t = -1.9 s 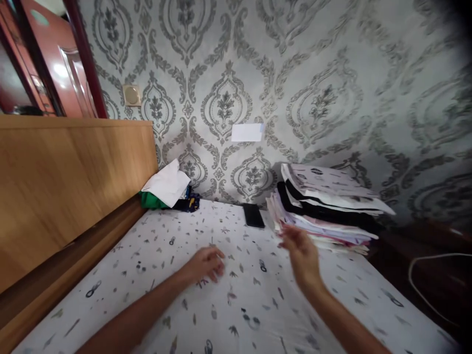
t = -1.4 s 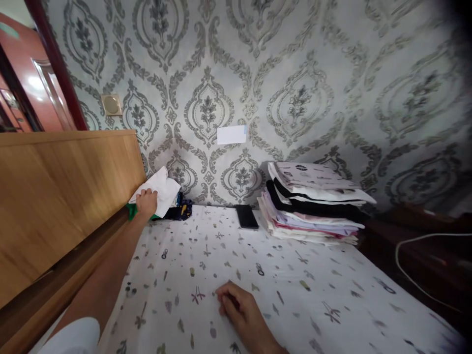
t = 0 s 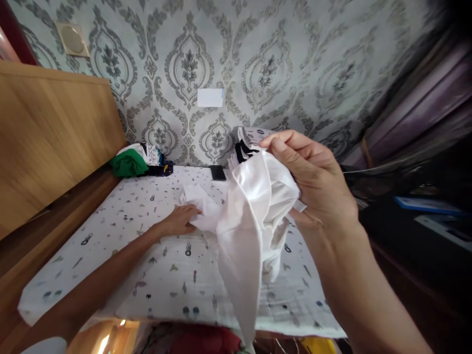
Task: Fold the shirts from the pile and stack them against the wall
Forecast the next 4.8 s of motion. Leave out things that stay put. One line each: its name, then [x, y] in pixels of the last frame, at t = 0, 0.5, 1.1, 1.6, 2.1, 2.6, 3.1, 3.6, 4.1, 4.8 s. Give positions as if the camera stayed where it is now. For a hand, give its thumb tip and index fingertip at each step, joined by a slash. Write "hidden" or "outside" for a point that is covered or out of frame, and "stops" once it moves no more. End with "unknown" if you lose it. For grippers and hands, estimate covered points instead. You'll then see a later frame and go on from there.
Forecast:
white T-shirt: [247, 216] [273, 196] [188, 252] [188, 245] [190, 228] [192, 232] [189, 227] [196, 223] [188, 225] [193, 218]

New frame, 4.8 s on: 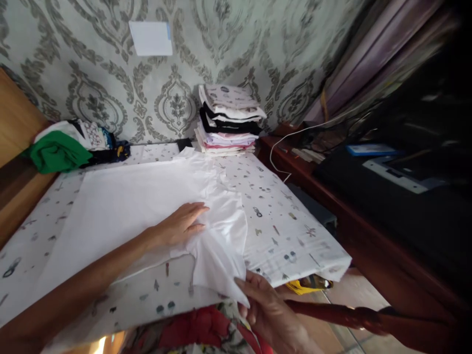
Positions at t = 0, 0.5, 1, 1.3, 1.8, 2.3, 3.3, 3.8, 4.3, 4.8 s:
white T-shirt: [147, 211] [160, 214] [160, 212] [156, 215] [156, 210] [157, 205] [154, 209] [160, 211] [161, 219] [163, 214]
left hand: [203, 227]/[209, 213] [87, 275]/[109, 265] [47, 269]/[69, 263] [188, 294]/[195, 274] [160, 234]/[166, 234] unknown
right hand: [234, 278]/[228, 282] [239, 275]/[244, 287] [223, 296]/[227, 311] [230, 281]/[231, 294] unknown

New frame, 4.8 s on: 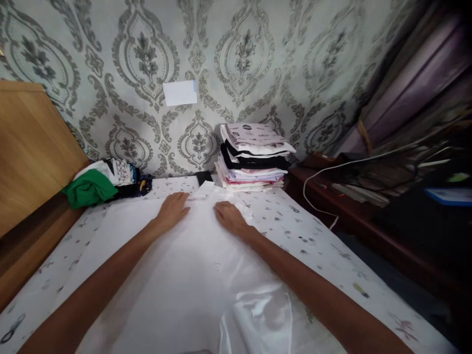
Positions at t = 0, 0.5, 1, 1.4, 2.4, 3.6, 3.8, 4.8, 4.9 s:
white T-shirt: [177, 265] [179, 256] [176, 277] [168, 275] [166, 286] [171, 281] [186, 275] [175, 282] [173, 279]
left hand: [185, 206]/[187, 196] [200, 186]/[201, 186] [140, 214]/[153, 204] [121, 209]/[126, 209] [118, 250]/[123, 241] [225, 255]/[233, 244] [183, 254]/[189, 249] [166, 266]/[177, 251] [161, 257]/[165, 243]
right hand: [218, 211]/[214, 210] [219, 211]/[214, 206] [223, 216]/[218, 210] [232, 217]/[220, 208] [232, 238]/[218, 238] [242, 208]/[238, 202] [236, 212]/[233, 207] [183, 241]/[180, 229] [185, 240]/[181, 228]

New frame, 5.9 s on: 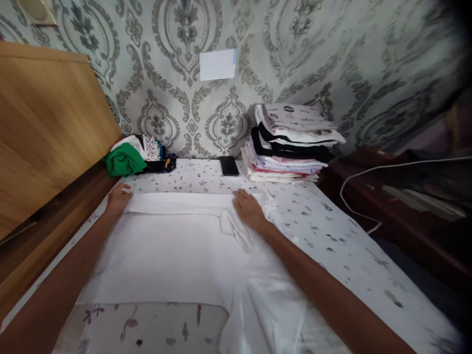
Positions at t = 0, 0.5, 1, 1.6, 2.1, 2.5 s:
left hand: [136, 192]/[133, 189] [176, 205]/[176, 207] [216, 219]/[219, 221] [243, 216]/[243, 209] [201, 209]/[188, 196] [146, 202]/[140, 193]
right hand: [235, 199]/[233, 193] [250, 223]/[245, 213] [265, 231]/[256, 232] [248, 203]/[243, 194] [254, 203]/[257, 193] [245, 204]/[249, 192]

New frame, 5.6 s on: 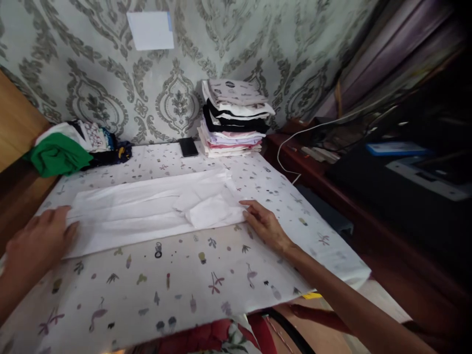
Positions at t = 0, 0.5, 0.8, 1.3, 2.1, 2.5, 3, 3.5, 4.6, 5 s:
right hand: [244, 211]/[239, 204] [246, 214]/[243, 199] [252, 207]/[247, 196] [250, 215]/[247, 196] [248, 214]/[246, 196] [249, 213]/[243, 204] [217, 203]/[208, 197] [186, 195]/[185, 185] [204, 177]/[204, 179] [180, 192]/[178, 183]

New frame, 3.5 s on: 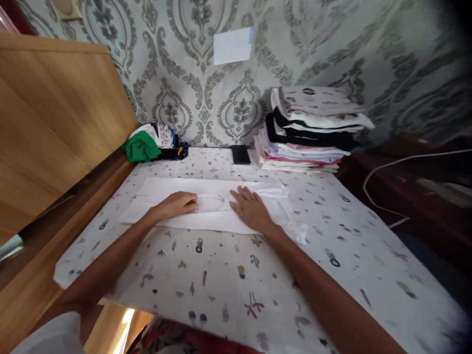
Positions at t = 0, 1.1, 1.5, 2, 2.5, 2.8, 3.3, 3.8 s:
left hand: [197, 203]/[192, 206] [142, 199]/[143, 199] [182, 216]/[188, 204] [188, 206]/[193, 206] [204, 201]/[204, 206] [214, 206]/[212, 204] [167, 194]/[171, 194] [142, 182]/[140, 184]
right hand: [231, 202]/[231, 191] [253, 189]/[253, 191] [227, 198]/[225, 189] [216, 211]/[215, 206] [211, 224]/[213, 227] [211, 224]/[212, 226] [211, 222]/[210, 224] [196, 219]/[192, 222]

